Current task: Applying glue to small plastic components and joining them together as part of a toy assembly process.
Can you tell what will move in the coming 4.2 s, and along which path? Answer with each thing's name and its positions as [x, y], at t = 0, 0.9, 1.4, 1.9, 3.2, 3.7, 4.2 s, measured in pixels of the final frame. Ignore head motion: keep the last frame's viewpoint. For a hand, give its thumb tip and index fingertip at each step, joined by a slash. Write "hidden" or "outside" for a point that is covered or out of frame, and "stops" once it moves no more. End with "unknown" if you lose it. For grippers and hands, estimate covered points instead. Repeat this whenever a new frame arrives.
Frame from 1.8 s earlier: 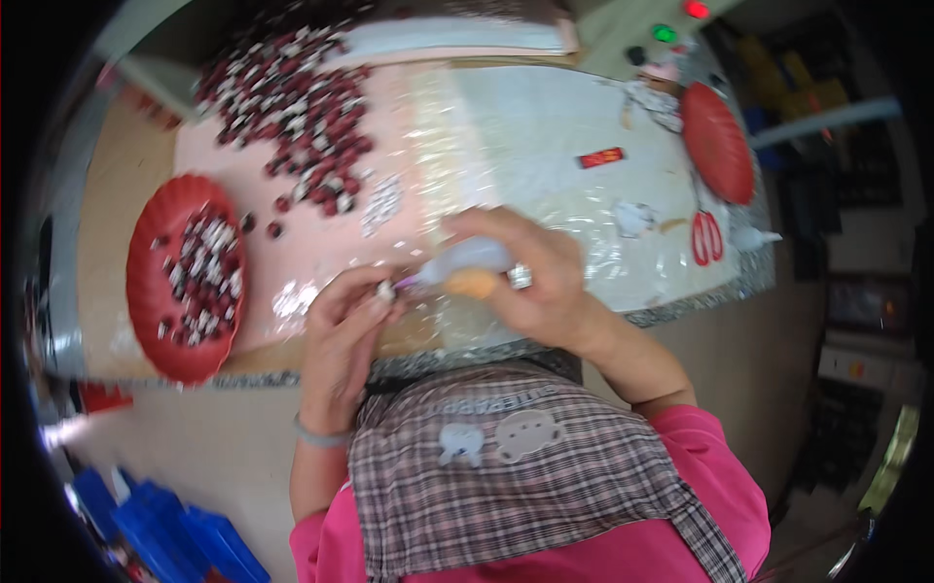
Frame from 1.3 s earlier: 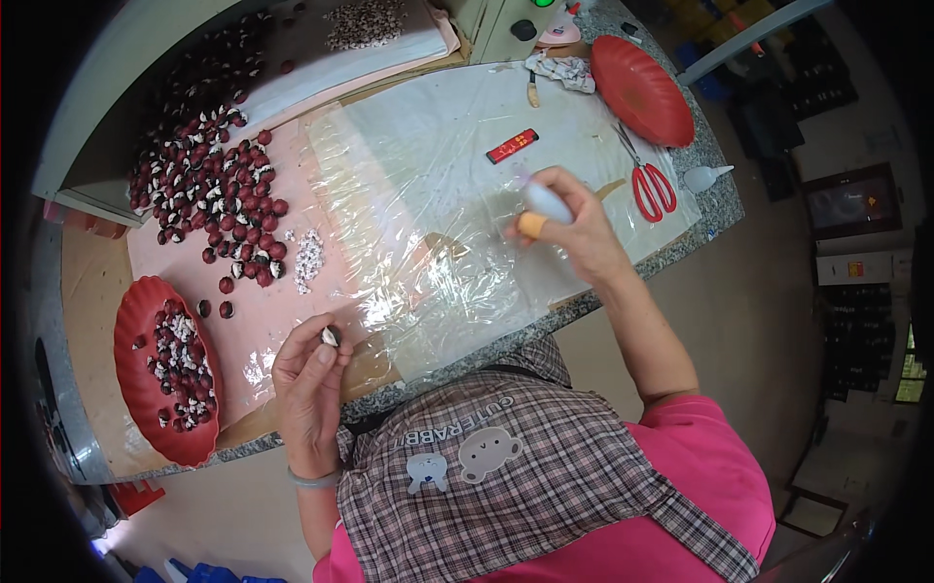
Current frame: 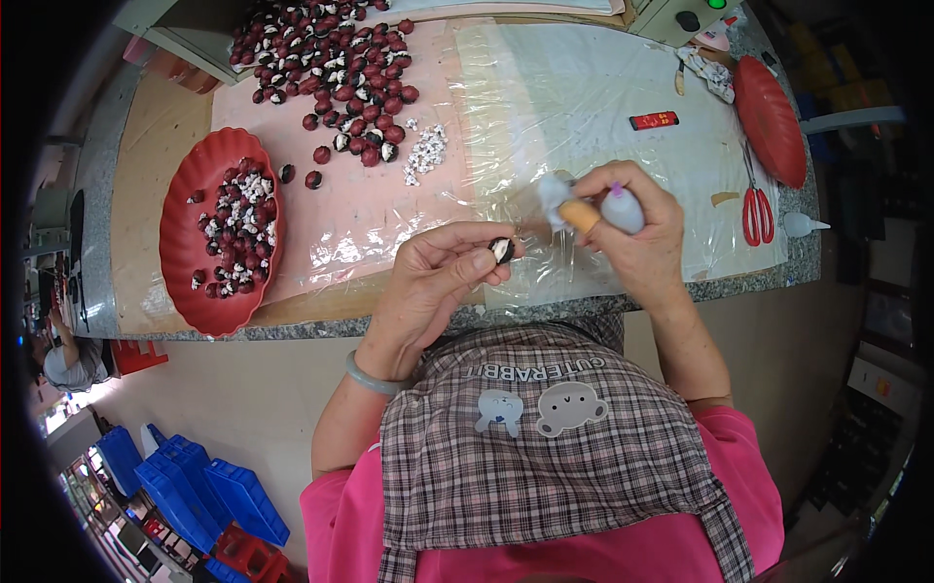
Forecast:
glue bottle with purple nozzle: [622, 210] [476, 141] [462, 153] [474, 151] [505, 227] [528, 204] [542, 199]
crumpled white tissue: [555, 198] [646, 165] stops
maroon and black toy ball: [501, 251] [435, 250] [425, 251] [419, 246] [447, 243] [367, 210] hidden
maroon and black toy ball: [388, 152] [388, 152] [388, 152] [388, 152] [388, 152] [388, 152] [369, 155]
tiny white plastic piece: hidden hidden hidden hidden [454, 241] [375, 216] hidden
left hand: [489, 254]/[505, 228] [427, 260]/[435, 226] [418, 260]/[427, 231] [411, 258]/[417, 225] [450, 255]/[448, 227] [389, 216]/[390, 188] [379, 164]/[383, 140]
right hand: [570, 211]/[577, 193] [462, 153]/[462, 134] [466, 162]/[457, 143] [480, 160]/[470, 146] [463, 245]/[471, 236] [491, 226]/[479, 198] [510, 221]/[500, 193]

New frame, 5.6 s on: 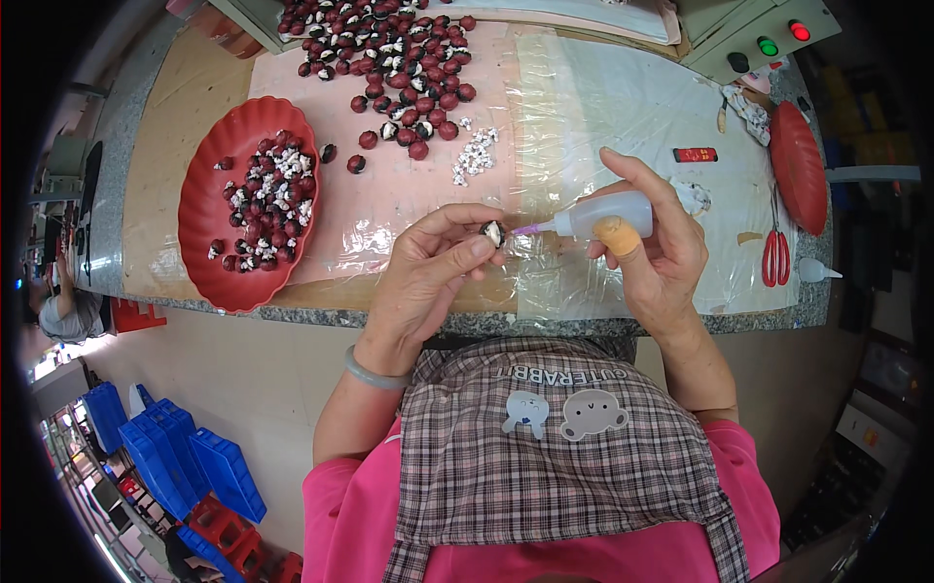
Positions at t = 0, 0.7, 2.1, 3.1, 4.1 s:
glue bottle with purple nozzle: [601, 219] [591, 229] [556, 153] [550, 277] [584, 249]
maroon and black toy ball: [493, 233] [491, 234] [462, 229] [495, 255] hidden
tiny white plastic piece: hidden hidden [510, 163] [501, 253] hidden
left hand: [485, 243]/[493, 211] [482, 241]/[499, 216] [455, 236]/[469, 206] [495, 255]/[506, 236] [344, 173]/[347, 155]
right hand: [599, 222]/[606, 158] [578, 239]/[595, 178] [526, 169]/[525, 155] [526, 267]/[515, 251] [561, 248]/[543, 219]

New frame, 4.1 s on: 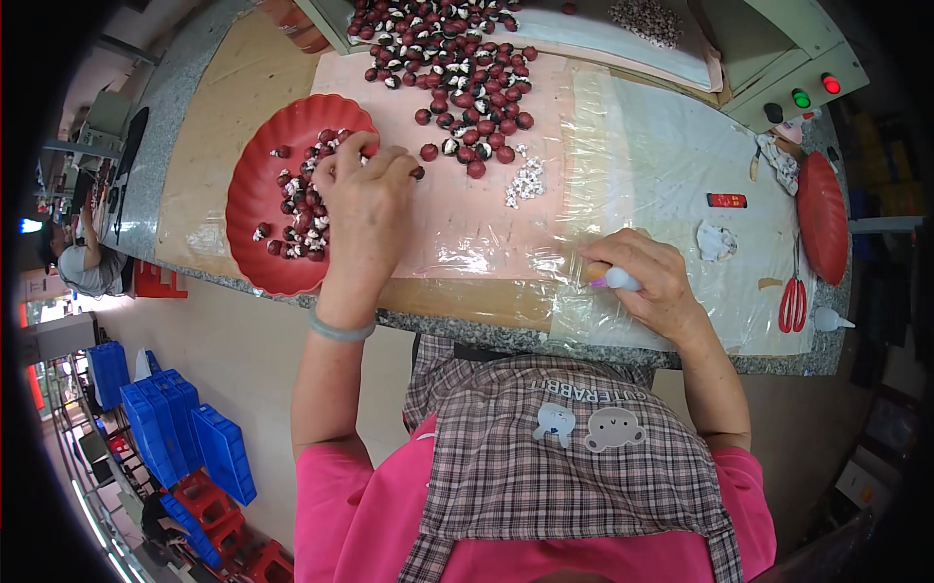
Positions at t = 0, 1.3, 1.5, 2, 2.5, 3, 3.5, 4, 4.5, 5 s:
glue bottle with purple nozzle: [620, 278] [645, 241] [644, 246] [633, 253] [626, 261] [606, 199] [557, 185] [601, 220] [585, 248] [609, 230]
maroon and black toy ball: [416, 172] [531, 252] [531, 252] [536, 258] [534, 261] [490, 247] [492, 250] [527, 250] [532, 257] [459, 208]
tiny white plastic piece: hidden hidden hidden hidden hidden hidden hidden [552, 241] [538, 255] [463, 214]
left hand: [406, 179]/[411, 163] [527, 262]/[536, 232] [530, 263]/[538, 235] [533, 267]/[541, 241] [531, 271]/[539, 245] [489, 257]/[496, 231] [492, 260]/[499, 233] [522, 255]/[528, 228] [530, 265]/[536, 239] [485, 217]/[485, 193]
right hand: [599, 276]/[586, 247] [647, 243]/[651, 189] [642, 250]/[649, 192] [626, 257]/[635, 201] [612, 269]/[631, 223] [576, 212]/[575, 186] [548, 195]/[553, 181] [567, 234]/[561, 229] [552, 260]/[558, 256] [569, 245]/[567, 221]

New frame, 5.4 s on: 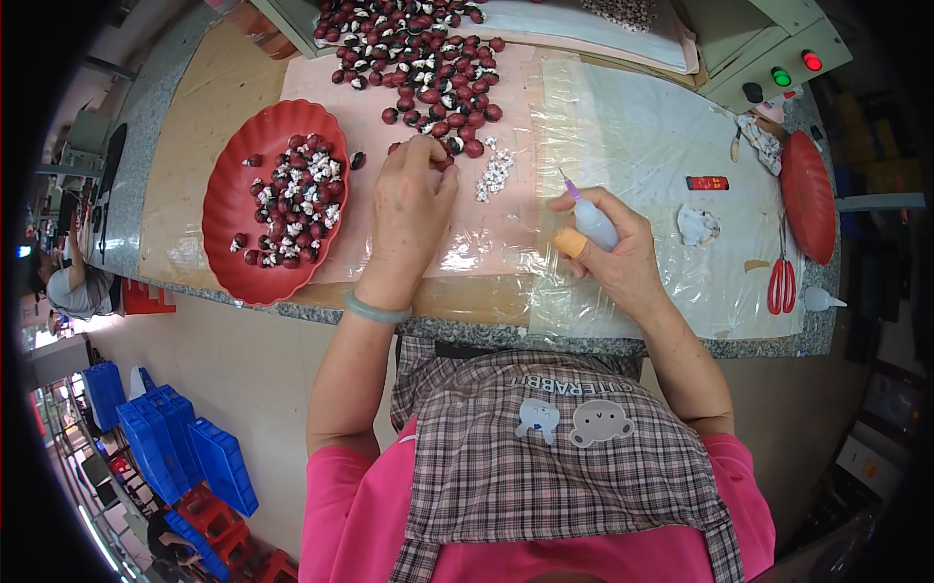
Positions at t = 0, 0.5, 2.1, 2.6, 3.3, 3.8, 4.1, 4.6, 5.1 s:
glue bottle with purple nozzle: [593, 223] [606, 217] [606, 204] [534, 161] [570, 184] [569, 227] [565, 241] [572, 228] [583, 235]
maroon and black toy ball: [442, 162] [490, 228] [470, 234] [454, 231] [480, 234] [501, 241] [503, 245] [462, 219] hidden
tiny white plastic piece: hidden hidden hidden hidden [523, 207] [517, 240] [511, 244] [468, 217] hidden
left hand: [447, 173]/[440, 157] [481, 235]/[496, 204] [467, 238]/[479, 210] [443, 233]/[462, 216] [476, 239]/[489, 214] [501, 253]/[511, 227] [504, 258]/[512, 230] [458, 208]/[471, 198] [465, 150]/[474, 130]
right hand: [557, 236]/[559, 211] [600, 226]/[593, 191] [598, 225]/[605, 183] [522, 172]/[525, 154] [531, 204]/[529, 200] [529, 240]/[525, 234] [527, 248]/[524, 243] [530, 239]/[526, 217] [549, 244]/[543, 231]

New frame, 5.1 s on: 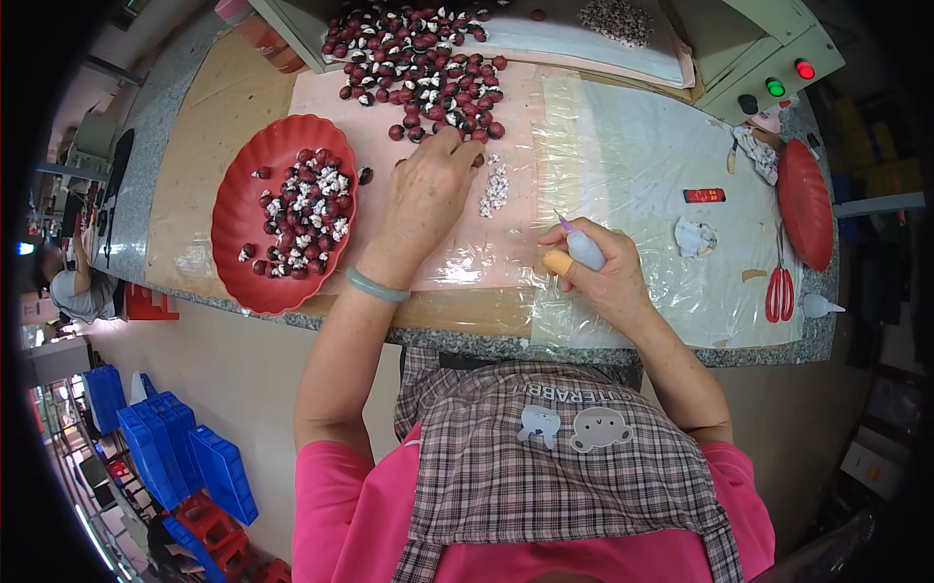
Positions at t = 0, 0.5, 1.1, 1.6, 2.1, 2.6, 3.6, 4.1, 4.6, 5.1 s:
glue bottle with purple nozzle: [584, 248] [593, 235] [608, 242] [599, 246] [601, 246] [537, 213] [565, 213] [571, 243] [559, 263] [583, 248]
maroon and black toy ball: [476, 159] [483, 229] [505, 250] [507, 251] [487, 248] [420, 244] [486, 256] [499, 259] [505, 265] [347, 209]
tiny white plastic piece: hidden hidden hidden hidden hidden hidden [525, 236] [522, 258] [512, 264] [358, 207]
left hand: [470, 166]/[479, 147] [466, 221]/[496, 212] [501, 250]/[517, 234] [502, 253]/[517, 237] [479, 247]/[496, 233] [414, 246]/[433, 228] [483, 256]/[501, 241] [502, 266]/[511, 247] [511, 275]/[516, 256] [357, 224]/[358, 199]
right hand: [550, 257]/[545, 244] [579, 242]/[582, 208] [601, 244]/[610, 192] [587, 252]/[599, 200] [589, 255]/[600, 212] [521, 221]/[531, 202] [534, 231]/[530, 224] [534, 257]/[533, 250] [525, 269]/[532, 267] [546, 262]/[538, 230]

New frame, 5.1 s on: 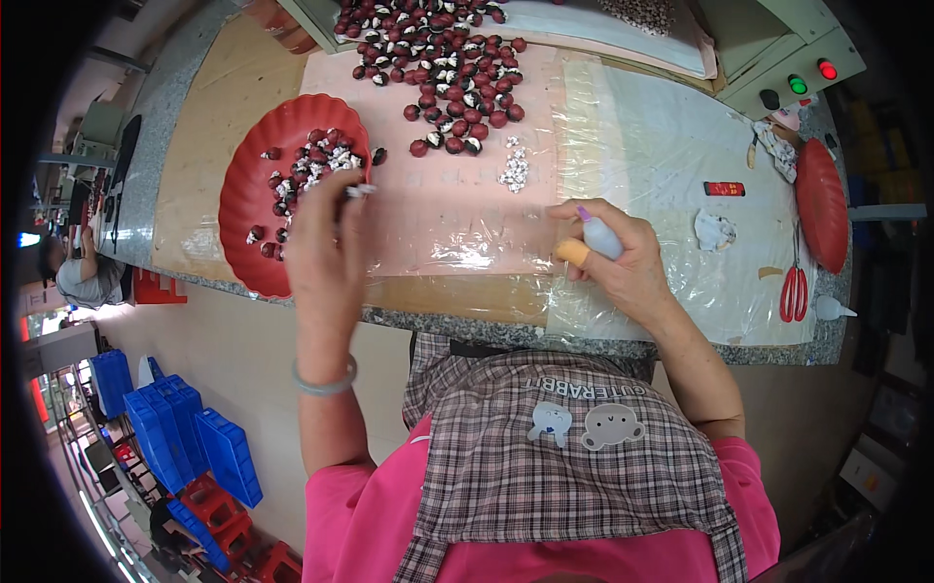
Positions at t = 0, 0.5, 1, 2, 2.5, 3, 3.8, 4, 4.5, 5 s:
glue bottle with purple nozzle: [600, 236] [611, 238] [624, 215] [631, 240] [627, 245] [576, 188] [503, 175] [507, 170] [572, 210] [574, 236]
maroon and black toy ball: [473, 146] [471, 147] [498, 209] [530, 245] [523, 244] [455, 235] [454, 238] [453, 236] [498, 241] [511, 248]
left hand: [363, 208]/[365, 181] [471, 161]/[476, 136] [498, 215]/[505, 192] [527, 254]/[534, 227] [518, 252]/[526, 226] [453, 240]/[460, 216] [456, 243]/[465, 223] [456, 244]/[465, 221] [496, 248]/[500, 222] [513, 260]/[515, 230]
right hand: [561, 249]/[553, 215] [577, 246]/[569, 225] [620, 215]/[616, 192] [631, 244]/[636, 191] [615, 255]/[631, 205] [576, 200]/[568, 166] [507, 183]/[507, 166] [509, 180]/[506, 163] [533, 230]/[533, 224] [533, 248]/[534, 246]

